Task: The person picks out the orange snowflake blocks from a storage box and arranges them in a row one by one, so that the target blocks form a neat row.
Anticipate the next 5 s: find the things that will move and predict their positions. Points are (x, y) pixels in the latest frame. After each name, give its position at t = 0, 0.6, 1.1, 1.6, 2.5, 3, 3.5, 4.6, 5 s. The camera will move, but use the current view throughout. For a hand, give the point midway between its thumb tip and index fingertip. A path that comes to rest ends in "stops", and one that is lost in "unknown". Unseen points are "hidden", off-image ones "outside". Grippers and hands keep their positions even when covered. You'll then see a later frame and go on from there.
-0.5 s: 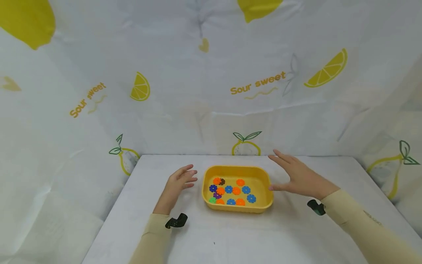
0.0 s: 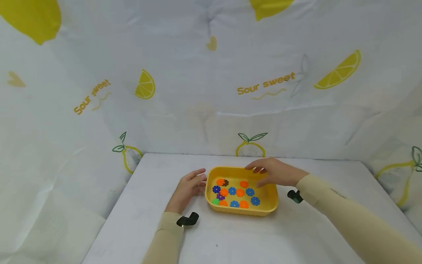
orange snowflake block: (240, 193) (240, 193) (240, 193) (240, 193) (242, 182) (259, 174) (284, 177) (294, 189) (293, 190)
right hand: (255, 178) (243, 190) (241, 195) (242, 196) (244, 186) (263, 178) (287, 180) (298, 192) (297, 193)

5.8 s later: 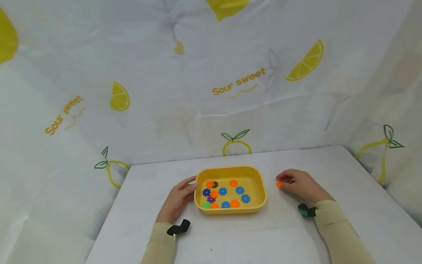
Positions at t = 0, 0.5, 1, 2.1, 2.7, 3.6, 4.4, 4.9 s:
orange snowflake block: (233, 183) (233, 183) (233, 183) (230, 185) (230, 186) (238, 175) (266, 171) (286, 176)
right hand: (283, 185) (262, 170) (237, 179) (233, 187) (234, 188) (240, 178) (270, 172) (289, 179)

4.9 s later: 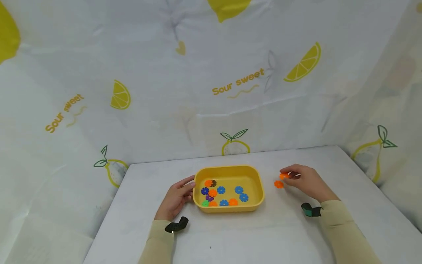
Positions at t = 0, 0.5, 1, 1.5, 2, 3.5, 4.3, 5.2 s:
right hand: (287, 178) (291, 182) (290, 183) (289, 184) (289, 185) (230, 196) (232, 203) (233, 201)

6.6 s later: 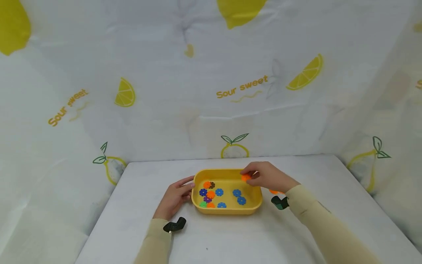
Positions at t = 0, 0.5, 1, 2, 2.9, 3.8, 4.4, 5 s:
orange snowflake block: (246, 177) (273, 175) (289, 181) (292, 186) stops
right hand: (250, 180) (276, 177) (292, 183) (295, 189) (293, 189) (260, 170) (214, 193) (212, 206)

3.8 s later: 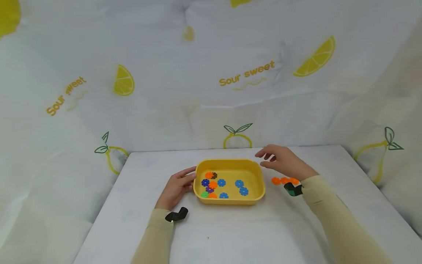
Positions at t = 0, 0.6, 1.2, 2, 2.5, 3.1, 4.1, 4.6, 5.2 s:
orange snowflake block: (212, 196) (212, 196) (211, 195) (210, 187) (225, 174) (258, 167) (304, 175) (307, 178) (306, 179)
right hand: (264, 162) (217, 185) (215, 198) (212, 192) (228, 178) (264, 169) (308, 177) (311, 180) (311, 181)

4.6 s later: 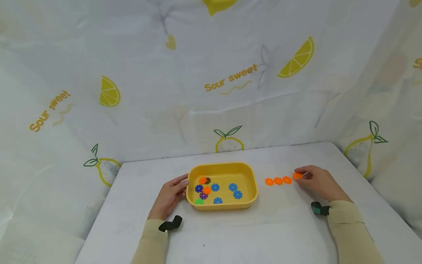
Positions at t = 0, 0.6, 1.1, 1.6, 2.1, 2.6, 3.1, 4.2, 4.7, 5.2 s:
orange snowflake block: (206, 191) (206, 191) (206, 191) (206, 191) (206, 191) (206, 191) (206, 189) (213, 178) (238, 166) (276, 166)
right hand: (302, 178) (301, 179) (301, 179) (277, 169) (221, 176) (206, 189) (208, 190) (214, 181) (242, 167) (279, 168)

